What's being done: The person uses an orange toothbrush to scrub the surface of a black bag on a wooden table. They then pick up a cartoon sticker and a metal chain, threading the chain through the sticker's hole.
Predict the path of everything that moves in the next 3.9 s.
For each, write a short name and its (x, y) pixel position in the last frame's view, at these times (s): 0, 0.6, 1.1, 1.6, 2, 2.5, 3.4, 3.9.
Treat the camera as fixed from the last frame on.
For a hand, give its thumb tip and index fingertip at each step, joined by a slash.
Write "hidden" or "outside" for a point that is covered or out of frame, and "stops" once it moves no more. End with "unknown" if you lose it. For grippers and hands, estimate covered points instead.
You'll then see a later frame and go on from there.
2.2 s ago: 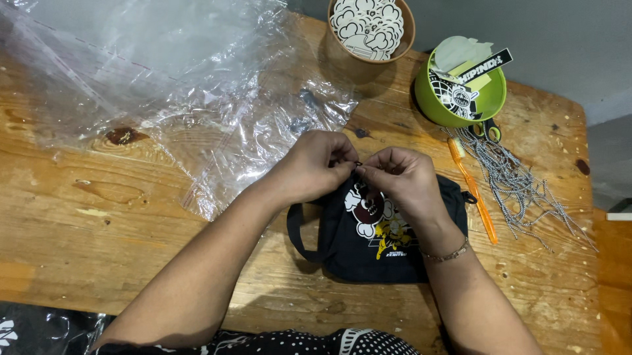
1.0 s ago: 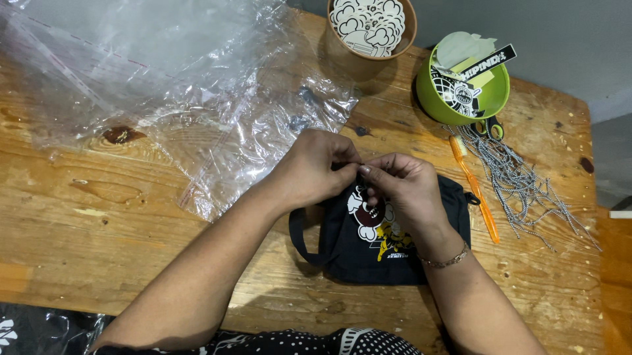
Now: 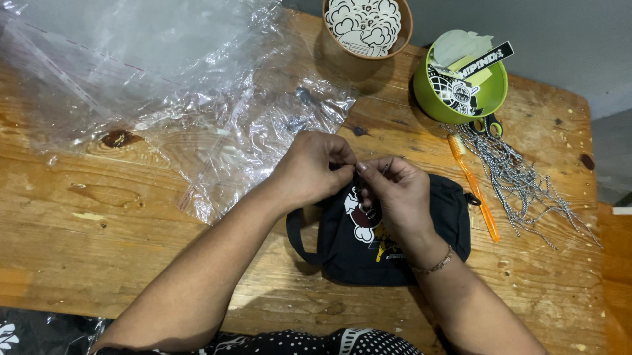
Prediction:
left hand: (354, 171)/(354, 167) (346, 169)/(349, 164) (350, 171)/(355, 165) (355, 167)/(358, 164) (358, 169)/(361, 166) (353, 165)/(363, 147) (354, 165)/(351, 167) (350, 161)/(351, 173)

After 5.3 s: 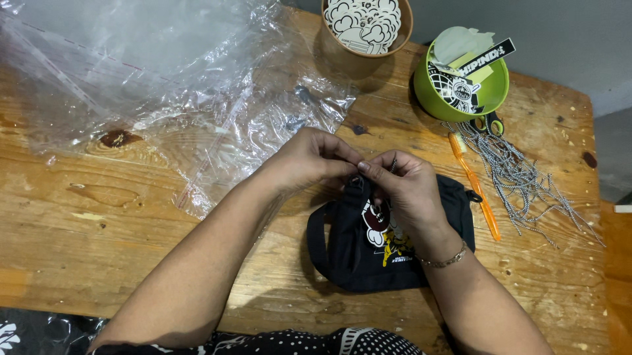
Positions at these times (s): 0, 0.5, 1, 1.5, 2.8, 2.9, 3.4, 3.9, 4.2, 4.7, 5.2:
left hand: (356, 170)/(360, 159) (352, 165)/(354, 157) (352, 166)/(356, 157) (357, 169)/(363, 159) (354, 166)/(358, 152) (353, 166)/(357, 152) (350, 168)/(352, 147) (353, 163)/(355, 145) (352, 163)/(354, 143) (347, 169)/(351, 152) (341, 171)/(346, 152)
right hand: (359, 165)/(367, 168) (359, 167)/(361, 168) (362, 170)/(364, 168) (367, 167)/(369, 163) (358, 172)/(358, 169) (358, 174)/(359, 170) (355, 171)/(358, 161) (354, 170)/(356, 161) (354, 172)/(358, 163) (350, 177)/(355, 169) (348, 176)/(350, 170)

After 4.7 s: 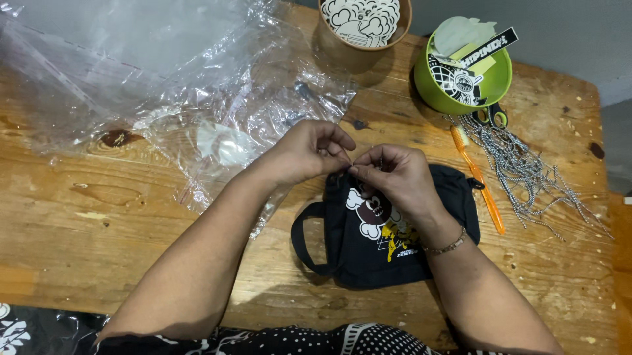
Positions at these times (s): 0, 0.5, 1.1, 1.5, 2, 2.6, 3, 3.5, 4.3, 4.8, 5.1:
black printed pouch bag: (398, 227) (397, 226) (394, 224) (395, 224) (395, 223) (391, 225) (392, 225) (392, 226) (396, 240) stops
cartoon meat-on-bone sticker tag: (373, 209) (372, 209) (369, 207) (366, 208) (369, 205) (369, 189) (369, 170) (368, 176) (369, 217) (367, 211) (366, 211)
short metal ball chain: (351, 162) (349, 166) (351, 172) (345, 166) (351, 157) (352, 153) (355, 156) (358, 163) (363, 178) (354, 176) (347, 174)
left hand: (348, 164)/(352, 146) (342, 166)/(346, 146) (334, 160)/(341, 142) (338, 157)/(343, 139) (344, 164)/(353, 148) (351, 156)/(349, 153) (354, 159)/(350, 158) (353, 161)/(355, 159) (361, 177)/(353, 175) (349, 172)/(348, 167) (350, 169)/(343, 167)
right hand: (351, 172)/(356, 164) (349, 171)/(351, 165) (360, 172)/(355, 160) (343, 167)/(343, 161) (355, 158)/(354, 156) (363, 149)/(362, 139) (361, 185)/(357, 177) (361, 170)/(358, 164) (377, 186)/(372, 185) (351, 186)/(349, 179) (345, 179)/(345, 173)

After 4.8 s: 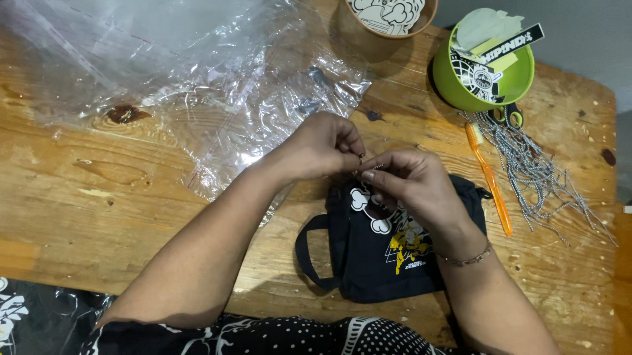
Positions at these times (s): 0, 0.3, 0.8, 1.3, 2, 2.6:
short metal ball chain: (367, 168) (360, 165) (365, 164) (373, 169) (371, 163) (377, 157)
left hand: (363, 163)/(362, 158) (363, 160)/(356, 159) (365, 162)/(363, 167) (374, 168)/(369, 170) (362, 166)/(341, 168) (374, 158)/(366, 158)
right hand: (364, 178)/(362, 171) (358, 170)/(357, 165) (365, 167)/(353, 166) (363, 177)/(355, 179) (376, 167)/(363, 167) (377, 159)/(364, 143)

